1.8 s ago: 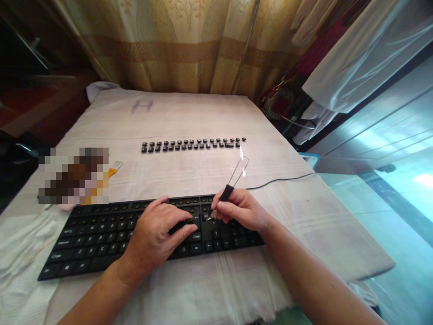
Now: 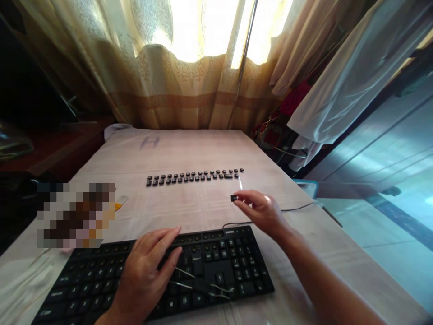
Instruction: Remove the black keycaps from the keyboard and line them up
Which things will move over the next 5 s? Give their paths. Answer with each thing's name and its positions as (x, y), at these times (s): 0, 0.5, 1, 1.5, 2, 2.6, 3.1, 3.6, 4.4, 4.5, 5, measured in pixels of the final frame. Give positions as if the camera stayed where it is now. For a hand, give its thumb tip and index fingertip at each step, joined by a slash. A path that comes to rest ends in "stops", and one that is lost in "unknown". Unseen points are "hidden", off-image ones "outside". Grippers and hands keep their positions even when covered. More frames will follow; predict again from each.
wire keycap puller with black handle: (201, 285) (201, 285) (201, 285) (201, 285) (201, 285) (202, 291) (241, 257) (239, 226) (221, 233) (221, 237) (224, 234)
black keycap: (234, 198) (240, 178) stops
left hand: (175, 247)/(181, 229) (155, 237)/(160, 221) (157, 238)/(161, 222) (157, 237)/(160, 221) (155, 235)/(158, 224) (119, 240)/(127, 227) (123, 270)/(134, 251) (152, 254)/(154, 233) (159, 228)/(159, 228) stops
right hand: (234, 202)/(232, 197) (242, 179)/(240, 177) (243, 176)/(241, 174) (244, 176)/(242, 172) (249, 185)/(246, 181) (213, 299)/(210, 281) (236, 265)/(236, 264) (227, 233)/(230, 227) (222, 240)/(222, 244) stops

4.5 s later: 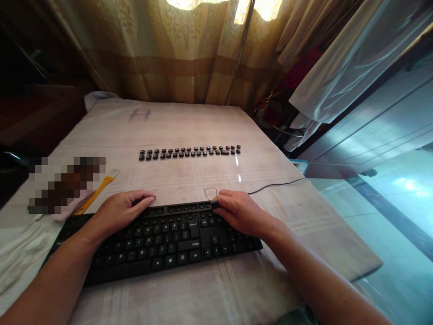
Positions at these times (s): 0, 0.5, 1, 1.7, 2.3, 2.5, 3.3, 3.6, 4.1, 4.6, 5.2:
wire keycap puller with black handle: (215, 205) (218, 202) (222, 200) (235, 192) (214, 212) (215, 209) (194, 230) (196, 233) stops
black keycap: (215, 212) (215, 212) (217, 212) (220, 207) (198, 226) (193, 221) (181, 215) (185, 218) (236, 159) (243, 150) (242, 150)
left hand: (153, 199)/(154, 199) (153, 199)/(153, 199) (153, 199)/(154, 199) (153, 199)/(153, 198) (197, 230)/(199, 220) (192, 227)/(196, 220) (181, 217)/(183, 210) (184, 221)/(187, 214) (163, 208)/(166, 198) (145, 200)/(146, 192) (146, 198)/(146, 191)
right hand: (216, 208)/(216, 213) (217, 206)/(216, 211) (219, 206)/(215, 210) (226, 199)/(220, 203) (206, 220)/(197, 225) (205, 214)/(196, 217) (200, 218)/(190, 214) (187, 221)/(181, 215) (236, 164)/(234, 160) (243, 152)/(241, 150) (244, 152)/(241, 147)

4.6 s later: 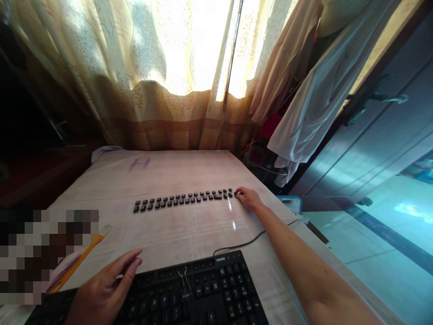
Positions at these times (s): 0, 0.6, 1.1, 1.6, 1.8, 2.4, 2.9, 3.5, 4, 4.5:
wire keycap puller with black handle: (189, 305) (189, 305) (189, 305) (189, 305) (189, 305) (183, 314) (207, 267) (240, 249) (229, 251) (230, 257)
left hand: (137, 266)/(140, 253) (139, 264)/(140, 252) (139, 260)/(142, 250) (139, 263)/(144, 251) (139, 267)/(146, 255) (141, 288)/(148, 275) (130, 295)/(139, 284) outside/(164, 292) outside/(165, 297) outside/(166, 298)
right hand: (237, 195)/(234, 193) (237, 195)/(234, 190) (242, 203)/(239, 197) (222, 240)/(215, 234) (203, 282)/(188, 277) (195, 295)/(193, 294) (208, 275)/(203, 261) (228, 255)/(232, 252) (223, 262)/(221, 255) (221, 269)/(222, 269)

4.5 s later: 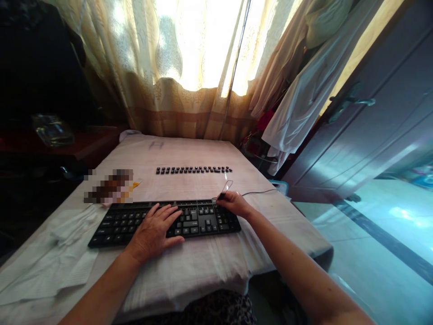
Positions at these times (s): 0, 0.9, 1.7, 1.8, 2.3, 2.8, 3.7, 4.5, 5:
wire keycap puller with black handle: (222, 196) (223, 195) (223, 197) (222, 197) (221, 197) (221, 197) (230, 187) (224, 193) (238, 195)
black keycap: hidden hidden hidden hidden (216, 204) (216, 204) (221, 194) (212, 198) (208, 199)
right hand: (215, 203)/(216, 204) (216, 200)/(215, 203) (217, 203)/(215, 203) (217, 202)/(215, 203) (217, 200)/(216, 204) (216, 200)/(215, 203) (224, 190)/(221, 194) (217, 196)/(214, 195) (236, 192)/(229, 191)

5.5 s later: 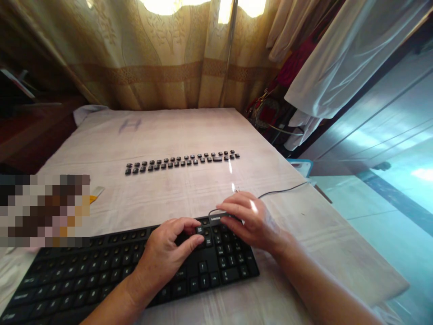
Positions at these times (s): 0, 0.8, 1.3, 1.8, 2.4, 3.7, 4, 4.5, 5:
wire keycap puller with black handle: (248, 204) (246, 207) (246, 207) (246, 207) (246, 207) (251, 191) (260, 178) (239, 197) (228, 202)
black keycap: (200, 230) (246, 156) stops
right hand: (225, 216)/(218, 207) (246, 160)/(242, 156) (243, 155)/(239, 152) (244, 156)/(241, 152) (249, 166)/(245, 161) (252, 188)/(241, 179) (253, 182)/(248, 177) (230, 208)/(228, 203) (218, 214)/(220, 212)

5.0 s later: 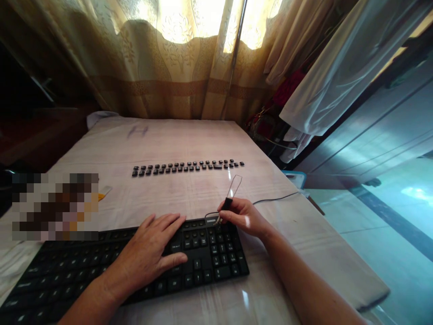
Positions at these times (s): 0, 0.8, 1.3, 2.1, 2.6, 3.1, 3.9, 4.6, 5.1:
wire keycap puller with black handle: (227, 204) (219, 223) (222, 221) (229, 219) (238, 211) (224, 213) (214, 225) (204, 236) (203, 250)
black keycap: hidden (216, 231) (216, 231) (216, 231) (223, 226) (206, 229) (195, 240) (188, 235) (187, 237)
left hand: (184, 255)/(185, 219) (183, 254)/(185, 219) (181, 252)/(185, 219) (183, 251)/(185, 219) (184, 251)/(185, 219) (195, 244)/(196, 225) (192, 241)/(194, 237) (184, 237)/(185, 224) (183, 236)/(188, 221)
right hand: (218, 214)/(219, 214) (217, 226)/(216, 230) (218, 225)/(218, 230) (221, 226)/(219, 229) (226, 216)/(226, 222) (210, 223)/(210, 228) (200, 233)/(198, 239) (207, 227)/(195, 225) (193, 240)/(185, 231)

